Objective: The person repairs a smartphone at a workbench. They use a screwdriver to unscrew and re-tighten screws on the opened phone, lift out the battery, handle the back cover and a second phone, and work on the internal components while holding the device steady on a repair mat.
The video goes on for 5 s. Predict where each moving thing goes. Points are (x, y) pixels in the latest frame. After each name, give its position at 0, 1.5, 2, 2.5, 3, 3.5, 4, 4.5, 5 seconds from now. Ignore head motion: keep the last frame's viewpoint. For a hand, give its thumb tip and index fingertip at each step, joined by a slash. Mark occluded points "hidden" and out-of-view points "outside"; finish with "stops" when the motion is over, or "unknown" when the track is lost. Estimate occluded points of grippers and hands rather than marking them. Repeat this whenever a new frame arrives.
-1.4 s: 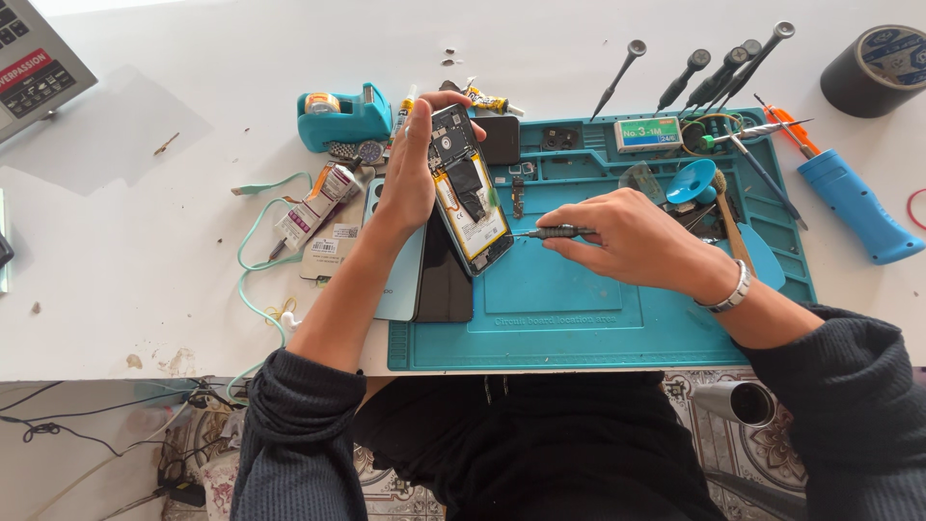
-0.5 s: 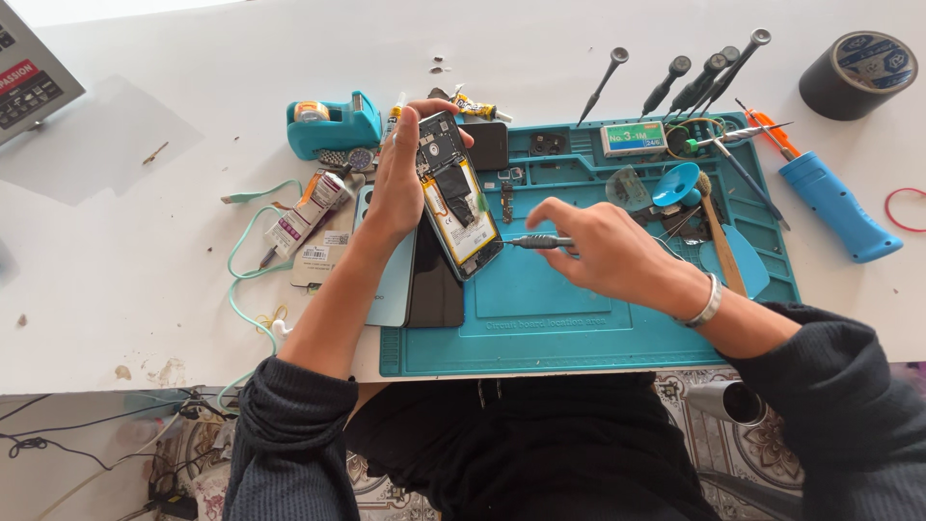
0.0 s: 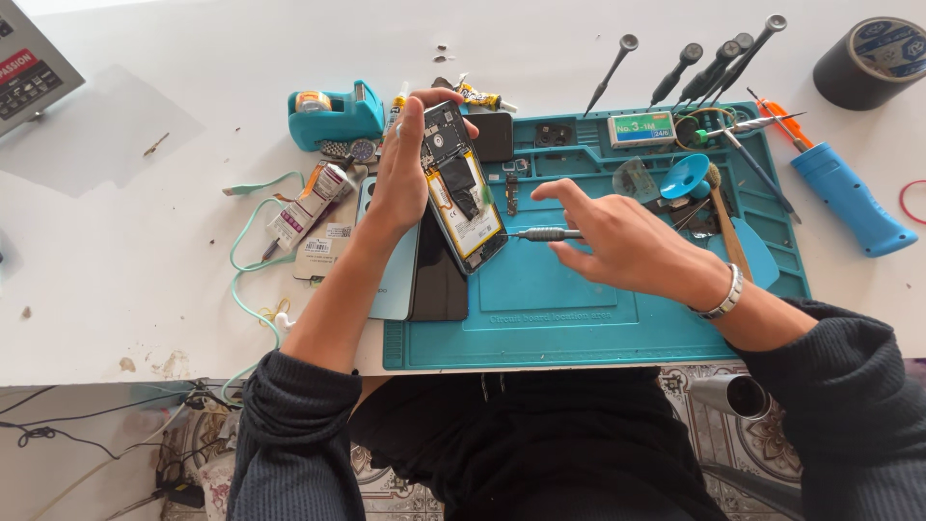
small gray precision screwdriver: (551, 234) (552, 229) (554, 229) (554, 234) (553, 232) (543, 211) (506, 248) (516, 234) (526, 230)
right hand: (552, 251)/(539, 189) (543, 225)/(545, 218) (540, 236)/(549, 230) (536, 250)/(531, 205) (552, 247)/(538, 203) (548, 225)/(548, 205) (512, 258)/(507, 237) (526, 245)/(525, 230) (530, 245)/(524, 225)

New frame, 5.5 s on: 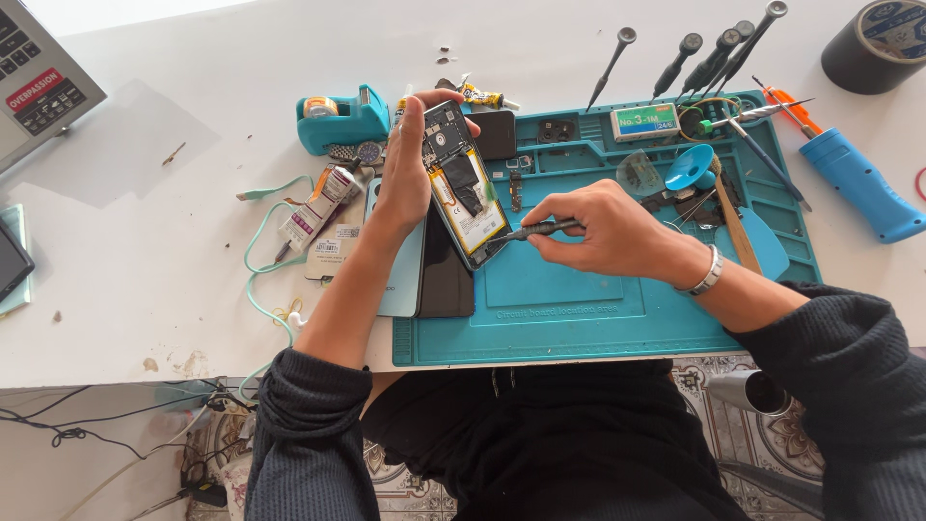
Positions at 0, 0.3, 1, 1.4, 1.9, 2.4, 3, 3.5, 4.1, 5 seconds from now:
opened smartphone with exposed battery: (464, 184) (463, 184) (464, 183) (464, 184) (448, 176) stops
small gray precision screwdriver: (538, 229) (539, 230) (531, 246) (539, 237) (534, 225) (546, 210) (533, 221) stops
left hand: (408, 100)/(459, 103) (408, 100)/(459, 102) (408, 102)/(460, 103) (407, 101)/(456, 102) (408, 122)/(435, 95) (420, 126)/(440, 94) stops
right hand: (536, 245)/(528, 228) (536, 244)/(531, 229) (539, 253)/(527, 219) (534, 251)/(543, 193) (535, 241)/(539, 185) (551, 216)/(553, 207) (533, 228)/(535, 215) stops

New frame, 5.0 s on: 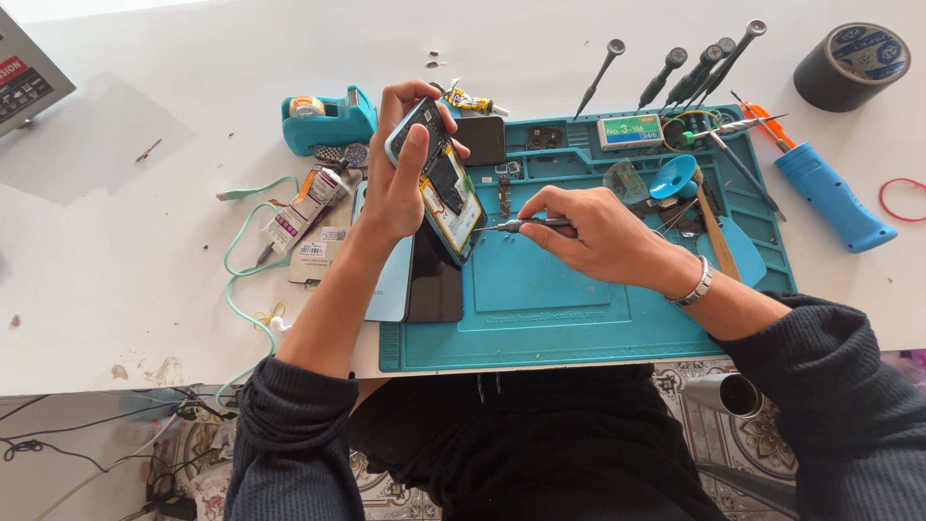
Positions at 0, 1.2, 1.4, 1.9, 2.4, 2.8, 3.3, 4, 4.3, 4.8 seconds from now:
small gray precision screwdriver: (524, 224) (504, 253) (503, 254) (504, 253) (506, 265) (509, 260) (510, 259) (529, 236) (556, 242) (558, 255)
left hand: (419, 127)/(436, 95) (381, 95)/(433, 87) (382, 96)/(431, 87) (382, 98)/(431, 87) (400, 111)/(431, 95) stops
right hand: (527, 233)/(527, 217) (505, 265)/(501, 243) (506, 267)/(504, 245) (506, 267)/(502, 246) (505, 295)/(516, 243) (515, 276)/(520, 225) (519, 280)/(518, 224) (531, 247)/(543, 229) (553, 253)/(566, 239) (572, 261)/(521, 242)

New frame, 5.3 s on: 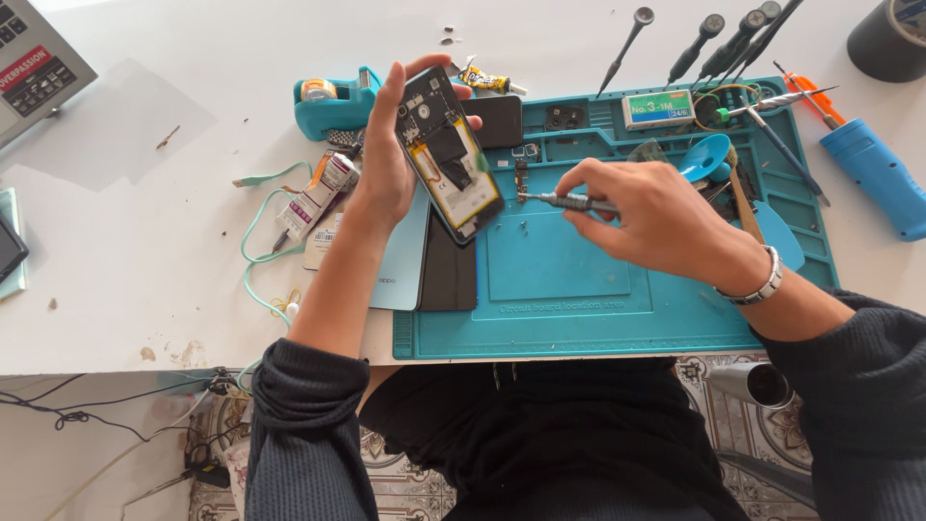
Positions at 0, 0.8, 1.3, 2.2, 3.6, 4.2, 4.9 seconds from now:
opened smartphone with exposed battery: (447, 155) (448, 170) (440, 197) (448, 206) (457, 210) (473, 218) (473, 217)
small gray precision screwdriver: (569, 201) (553, 204) (560, 204) (574, 235) hidden hidden hidden
left hand: (392, 73)/(445, 65) (386, 70)/(454, 70) (384, 66)/(481, 115) (406, 75)/(493, 128) (421, 84)/(501, 133) (462, 106)/(518, 142) (470, 108)/(518, 141)
right hand: (572, 219)/(563, 192) (556, 221)/(552, 194) (560, 214)/(559, 193) (574, 242)/(568, 233) (594, 190)/(599, 188) (598, 188)/(609, 193) (579, 188)/(603, 197)

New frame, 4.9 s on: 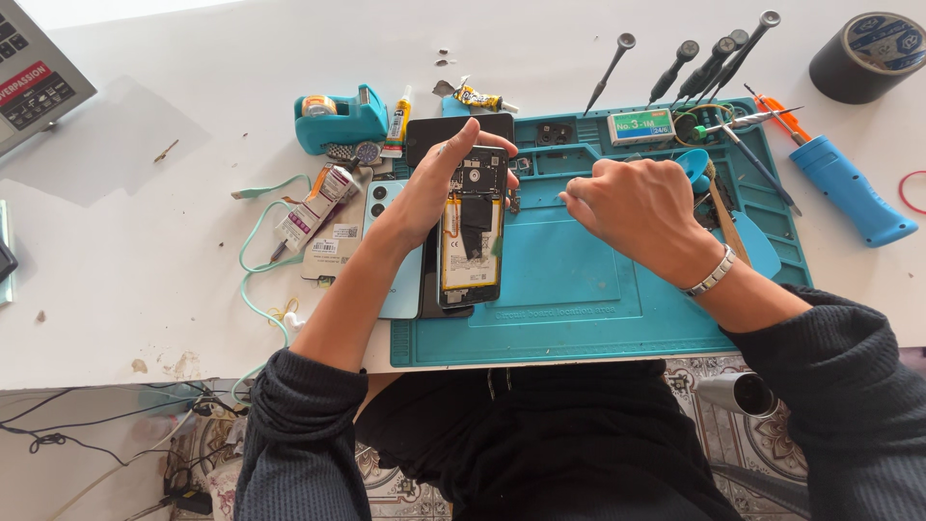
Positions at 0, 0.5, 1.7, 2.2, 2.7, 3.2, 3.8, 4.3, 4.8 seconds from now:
opened smartphone with exposed battery: (472, 226) (474, 225) (486, 235) stops
left hand: (470, 122)/(514, 155) (466, 132)/(513, 141) (504, 159)/(519, 176) (505, 160)/(518, 179) (506, 157)/(519, 176) (509, 139)/(529, 174) (512, 145)/(529, 177) (509, 147)/(529, 177) (505, 149)/(526, 179)
right hand: (571, 199)/(594, 208) (583, 168)/(572, 118) (550, 198)/(575, 216) (546, 218)/(558, 201) (550, 213)/(562, 185) (552, 230)/(565, 174) (560, 225)/(571, 182) (559, 221)/(577, 162) (570, 211)/(580, 189)

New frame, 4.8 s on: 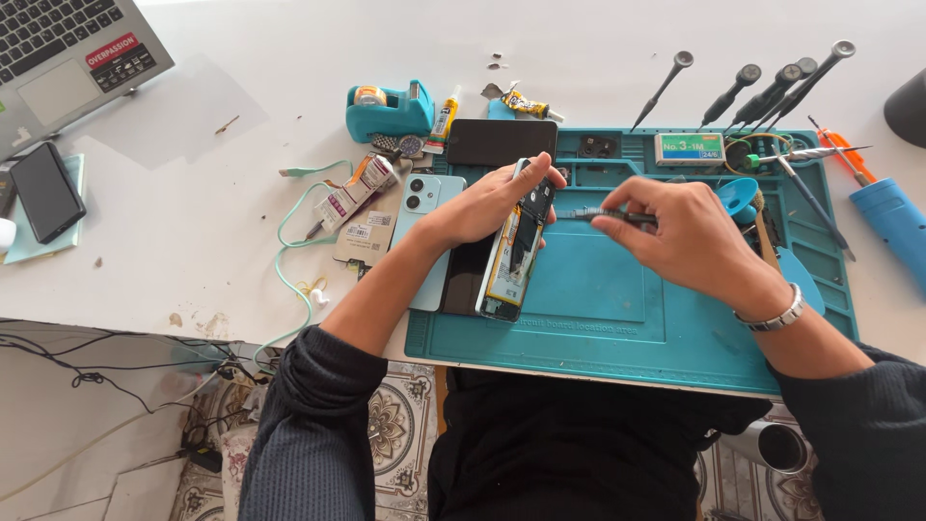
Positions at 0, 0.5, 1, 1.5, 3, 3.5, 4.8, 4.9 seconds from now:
small gray precision screwdriver: (603, 216) (569, 243) (563, 238) (594, 203) (584, 217) (587, 216) (571, 219) (569, 223)
left hand: (539, 157)/(558, 190) (544, 162)/(574, 183) (539, 166)/(571, 186) (531, 148)/(558, 179) (517, 147)/(569, 179) (531, 162)/(564, 179) (525, 164)/(572, 177) (523, 167)/(572, 172)
right hand: (598, 226)/(611, 206) (565, 247)/(559, 227) (563, 253)/(569, 225) (598, 215)/(596, 200) (585, 228)/(584, 210) (590, 238)/(614, 171) (559, 235)/(558, 218) (556, 233)/(555, 217)

